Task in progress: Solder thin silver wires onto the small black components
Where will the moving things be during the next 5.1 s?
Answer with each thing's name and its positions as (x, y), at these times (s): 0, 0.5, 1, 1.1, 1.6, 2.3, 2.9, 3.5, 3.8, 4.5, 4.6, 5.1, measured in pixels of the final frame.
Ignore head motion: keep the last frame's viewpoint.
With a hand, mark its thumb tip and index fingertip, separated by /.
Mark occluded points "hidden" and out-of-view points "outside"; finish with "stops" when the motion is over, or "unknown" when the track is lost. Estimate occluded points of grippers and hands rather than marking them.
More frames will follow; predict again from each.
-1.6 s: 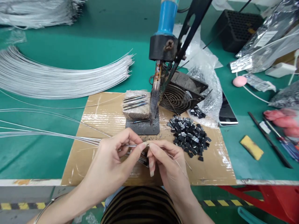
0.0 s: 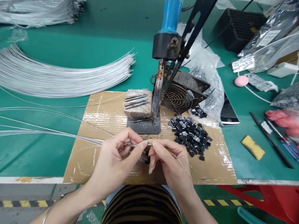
bunch of thin silver wires: (70, 135) (71, 135) (72, 136) (72, 136) (73, 135) (73, 136) (76, 140) (78, 140) (78, 139) (80, 139) (80, 139) (80, 136)
length of solder wire: (178, 161) (182, 160) (177, 161) (177, 160) (177, 159) (178, 158) (182, 163) (190, 154) (194, 154) (184, 158) (183, 157) (189, 167)
small black component: hidden hidden hidden hidden hidden hidden hidden hidden (164, 139) (153, 145) (153, 145) (155, 141)
left hand: (147, 142)/(141, 149) (148, 144)/(143, 150) (145, 143)/(143, 148) (145, 143)/(143, 147) (144, 144)/(143, 149) (145, 144)/(143, 148) (144, 142)/(142, 143) (143, 142)/(143, 143) (144, 141)/(144, 143) (151, 144)/(150, 149) (150, 144)/(150, 148) (151, 141)/(149, 144)
right hand: (153, 144)/(148, 145) (158, 140)/(151, 145) (154, 145)/(149, 144) (154, 145)/(149, 144) (154, 145)/(150, 146) (155, 144)/(151, 145) (159, 143)/(154, 140) (174, 131)/(174, 132) (165, 138)/(166, 136) (154, 141)/(153, 140) (154, 141)/(153, 140) (173, 138)/(157, 133)

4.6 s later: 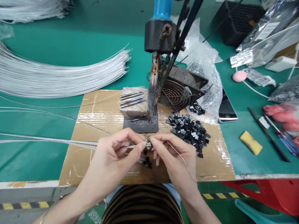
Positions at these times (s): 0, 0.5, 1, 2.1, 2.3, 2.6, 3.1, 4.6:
bunch of thin silver wires: (70, 142) (70, 139) (72, 134) (74, 124) (75, 123) (75, 123) (74, 123) (70, 123)
length of solder wire: (181, 157) (187, 166) (178, 154) (178, 146) (178, 145) (178, 145) (178, 147) (175, 149)
small black component: (149, 144) (152, 141) (151, 133) (150, 121) stops
left hand: (147, 144)/(147, 148) (147, 141)/(145, 144) (147, 133)/(146, 135) (146, 123)/(145, 124) stops
right hand: (151, 141)/(150, 140) (171, 137)/(154, 132) (169, 139)/(170, 151) (162, 132)/(165, 140) (162, 131)/(165, 139) (162, 131)/(166, 139) (161, 132)/(165, 140) (160, 134)/(163, 141)

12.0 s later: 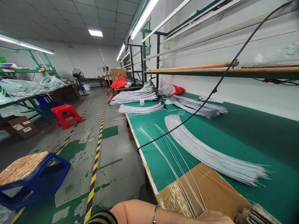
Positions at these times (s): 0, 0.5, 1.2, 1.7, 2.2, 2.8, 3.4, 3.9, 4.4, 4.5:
bunch of thin silver wires: hidden hidden (207, 180) (218, 190) (222, 190) (229, 191) (231, 191) stops

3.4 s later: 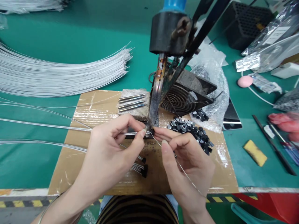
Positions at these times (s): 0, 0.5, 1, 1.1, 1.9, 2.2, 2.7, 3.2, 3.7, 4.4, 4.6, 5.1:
bunch of thin silver wires: (68, 128) (68, 127) (66, 127) (66, 127) (66, 127) (66, 127) (65, 126) (64, 127) (61, 131) (54, 112) stops
length of solder wire: (178, 162) (179, 164) (179, 164) (179, 164) (179, 165) (178, 165) (178, 165) (178, 166) (195, 166) (207, 163) stops
small black component: (152, 132) (152, 133) (152, 132) (152, 132) (153, 132) (152, 133) (152, 133) (151, 134) (148, 137) (145, 148) stops
left hand: (144, 133)/(144, 135) (144, 134)/(144, 137) (145, 134)/(144, 135) (145, 134)/(144, 136) (145, 133)/(145, 136) (144, 134)/(144, 136) (145, 134)/(145, 137) (144, 134)/(143, 137) (138, 143)/(141, 144) (104, 113)/(104, 108) (105, 94)/(107, 95) (95, 81)/(97, 84)
right hand: (162, 145)/(166, 153) (162, 147)/(166, 154) (162, 147)/(165, 153) (163, 146)/(166, 153) (163, 145)/(165, 154) (161, 146)/(165, 154) (161, 146)/(164, 153) (161, 148)/(164, 154) (179, 145)/(182, 154) (201, 152)/(203, 159) stops

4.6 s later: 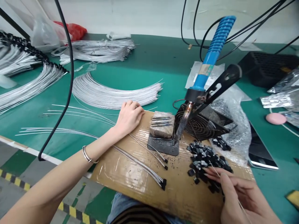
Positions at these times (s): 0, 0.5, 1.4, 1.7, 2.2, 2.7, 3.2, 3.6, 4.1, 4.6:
length of solder wire: (228, 185) (227, 184) (187, 197) (190, 192) (190, 191) (198, 188) (197, 187) (197, 186) (199, 184) (200, 185)
bunch of thin silver wires: hidden hidden (108, 129) (108, 132) (114, 133) (121, 135) (121, 141) stops
left hand: (142, 110)/(142, 111) (139, 102)/(139, 103) (154, 165)/(145, 174) (154, 165)/(146, 175) (169, 170)/(166, 176) (171, 161)/(165, 166) (169, 162)/(165, 162) (171, 164)/(166, 167) stops
right hand: (223, 174)/(224, 183) (223, 175)/(223, 184) (167, 182)/(166, 189) (170, 177)/(172, 187) (172, 173)/(171, 182) (185, 166)/(176, 165) (177, 168)/(171, 164) (176, 167)/(173, 167) (178, 166)/(174, 171) (179, 166)/(175, 169)

